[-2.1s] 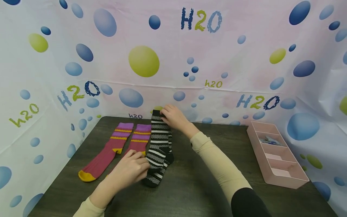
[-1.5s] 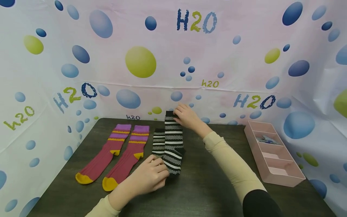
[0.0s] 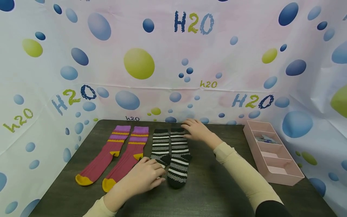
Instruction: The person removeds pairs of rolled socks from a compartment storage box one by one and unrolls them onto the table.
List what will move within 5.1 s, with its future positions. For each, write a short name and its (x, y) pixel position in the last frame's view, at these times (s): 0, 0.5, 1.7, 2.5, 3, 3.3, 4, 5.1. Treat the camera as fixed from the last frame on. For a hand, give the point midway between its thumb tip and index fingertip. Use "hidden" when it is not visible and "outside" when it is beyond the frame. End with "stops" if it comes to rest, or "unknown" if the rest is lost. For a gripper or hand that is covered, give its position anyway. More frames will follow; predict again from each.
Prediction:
gray sock with blue logo: (266, 139) (266, 139) (266, 139) (266, 139) (266, 139) (268, 139) (269, 138) (275, 129)
gray sock with blue logo: (266, 139) (266, 139) (266, 139) (266, 139) (266, 139) (268, 139) (269, 138) (274, 130)
left hand: (164, 177) (160, 172) (207, 142) (250, 136) (263, 136) (264, 137) (263, 139) (266, 132)
right hand: (182, 131) (201, 139) (272, 167) (277, 174) stops

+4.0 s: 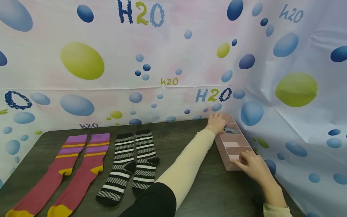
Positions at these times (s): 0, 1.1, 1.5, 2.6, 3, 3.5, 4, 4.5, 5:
gray sock with blue logo: (230, 130) (234, 120) (229, 119) (198, 149) (193, 154) (193, 156) (194, 164) (192, 166) (187, 165)
gray sock with blue logo: (230, 130) (234, 122) (229, 120) (198, 150) (193, 155) (193, 158) (192, 171) (191, 172) (184, 170)
left hand: (225, 131) (227, 125) (224, 121) (193, 151) (188, 154) (190, 157) (189, 160) (188, 160) (184, 154)
right hand: (237, 164) (238, 163) (238, 163) (237, 162) (228, 157) (203, 156) (199, 164) (201, 172) (195, 181)

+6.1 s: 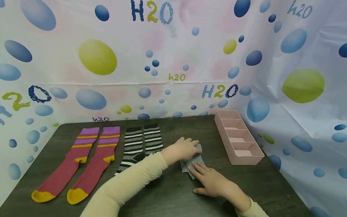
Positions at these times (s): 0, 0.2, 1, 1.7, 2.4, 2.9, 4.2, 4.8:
gray sock with blue logo: (196, 160) (195, 159) (191, 153) (191, 151) (192, 151) (195, 151) (183, 147) (180, 151)
gray sock with blue logo: (188, 165) (188, 164) (185, 156) (185, 153) (186, 153) (192, 154) (184, 147) (179, 151)
left hand: (197, 155) (193, 157) (195, 136) (198, 129) (195, 140) (182, 142) (186, 179) (186, 193)

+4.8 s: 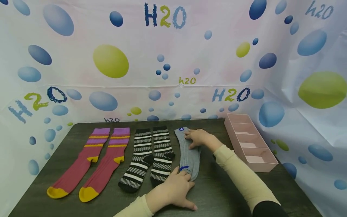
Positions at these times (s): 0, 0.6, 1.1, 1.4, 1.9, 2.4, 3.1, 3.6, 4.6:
gray sock with blue logo: (190, 154) (191, 151) (191, 151) (190, 151) (191, 151) (192, 150) (192, 148) (194, 146) (212, 150)
left hand: (196, 198) (190, 174) (188, 175) (186, 175) (186, 174) (185, 173) (188, 169) (190, 165) (211, 173)
right hand: (186, 143) (184, 130) (179, 129) (179, 131) (179, 130) (183, 130) (183, 127) (188, 123) (206, 126)

